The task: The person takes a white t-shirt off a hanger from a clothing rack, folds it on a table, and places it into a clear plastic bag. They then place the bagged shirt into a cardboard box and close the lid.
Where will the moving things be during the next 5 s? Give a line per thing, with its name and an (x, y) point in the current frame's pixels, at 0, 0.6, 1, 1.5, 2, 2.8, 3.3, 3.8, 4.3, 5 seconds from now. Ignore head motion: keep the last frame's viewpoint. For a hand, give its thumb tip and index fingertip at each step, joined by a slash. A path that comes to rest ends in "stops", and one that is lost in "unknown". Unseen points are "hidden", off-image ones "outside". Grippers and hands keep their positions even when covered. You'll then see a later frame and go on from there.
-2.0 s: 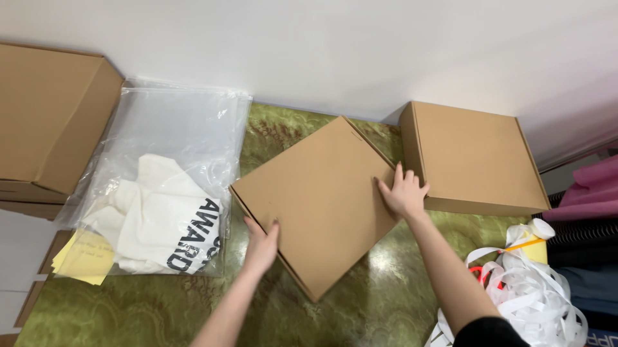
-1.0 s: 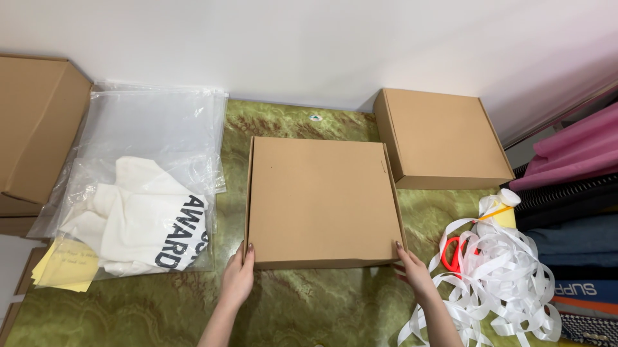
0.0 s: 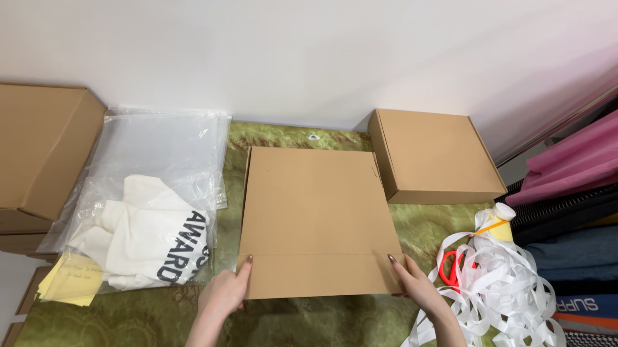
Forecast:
brown cardboard mailer box: (319, 214) (325, 174) (325, 171) (324, 136) stops
white t-shirt in clear plastic bag: (143, 234) (143, 234) (143, 234) (143, 234) (143, 234) (115, 235) (133, 222) (137, 215) (139, 213) (127, 211)
left hand: (251, 257)/(244, 300) (249, 133)/(206, 105) (251, 142)/(250, 148) (260, 88)/(244, 85) (259, 136)/(242, 126) (103, 256)/(94, 258) (105, 210)/(87, 217) (105, 206)/(99, 217) (101, 211)/(101, 215) (88, 209)/(91, 205)
right hand: (392, 257)/(390, 252) (442, 157)/(493, 123) (400, 160)/(400, 159) (393, 118)/(399, 123) (373, 135)/(401, 118) (205, 211)/(217, 185) (210, 199)/(235, 185) (210, 192)/(229, 187) (212, 194)/(236, 183) (209, 191)/(213, 192)

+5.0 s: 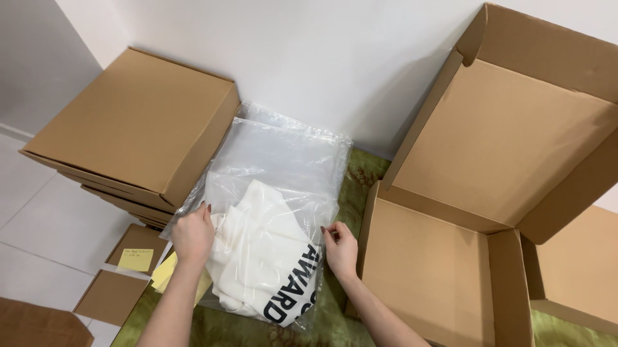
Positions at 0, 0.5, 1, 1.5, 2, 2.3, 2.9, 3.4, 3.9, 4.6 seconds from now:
white t-shirt in clear plastic bag: (264, 253) (260, 256) (256, 263) (259, 278) (303, 301) (406, 276) (413, 259) (401, 275) (396, 272) (391, 283)
left hand: (206, 214)/(207, 208) (197, 226)/(200, 216) (194, 235)/(200, 233) (183, 265)/(191, 269) (241, 289)/(247, 301) (368, 243)/(369, 248) (423, 236)/(408, 214) (428, 258)/(409, 232) (438, 260)/(429, 230) (418, 153)/(390, 131)
right hand: (324, 232)/(327, 235) (322, 237)/(324, 245) (327, 244)/(329, 250) (343, 263)/(343, 270) (426, 298)/(431, 309) (537, 279)/(535, 285) (486, 251)/(514, 238) (465, 272)/(486, 258) (450, 252)/(467, 239) (567, 197)/(572, 200)

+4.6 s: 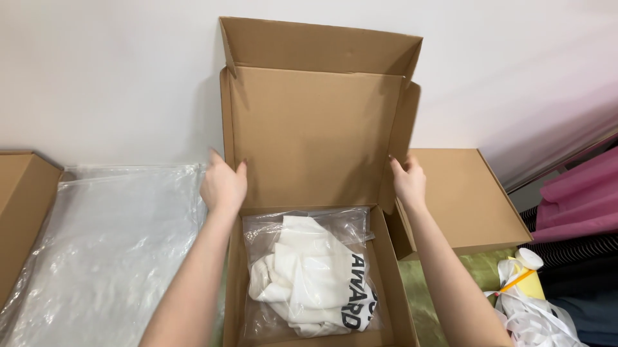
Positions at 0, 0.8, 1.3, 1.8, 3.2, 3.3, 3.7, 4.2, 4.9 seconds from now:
brown cardboard mailer box: (314, 202) (324, 283) (329, 320) (317, 297) (339, 262) (340, 257) (334, 260) (313, 283) (314, 283)
left hand: (245, 165)/(211, 152) (241, 313)/(229, 286) outside outside (215, 255)/(199, 212) (212, 242)/(202, 206) (231, 291)/(182, 228) (242, 345)/(215, 305) (276, 279)/(259, 252)
right hand: (388, 158)/(396, 158) (426, 269)/(428, 255) outside/(452, 334) outside/(414, 332) (480, 243)/(455, 202) (487, 221)/(456, 197) (448, 261)/(471, 214) (411, 321)/(430, 284) (334, 268)/(351, 242)

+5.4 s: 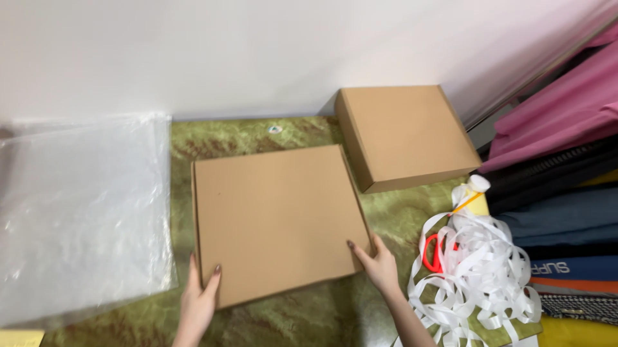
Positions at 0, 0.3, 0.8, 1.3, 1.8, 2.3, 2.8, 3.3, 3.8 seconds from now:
brown cardboard mailer box: (278, 222) (292, 228) (364, 171) (423, 137) (429, 116) (434, 120) stops
left hand: (217, 268)/(192, 254) (217, 270)/(188, 243) (290, 198)/(258, 158) (394, 178)/(370, 141) (410, 165)/(387, 129) (397, 165)/(368, 133) (283, 239)/(263, 226) (225, 250)/(197, 232) (214, 285)/(188, 261)
right hand: (351, 245)/(362, 234) (375, 232)/(385, 220) (472, 183)/(479, 168) (496, 161)/(506, 159) (470, 134)/(492, 138) (449, 149)/(464, 144) (325, 219)/(336, 194) (263, 213)/(278, 186) (254, 267)/(274, 233)

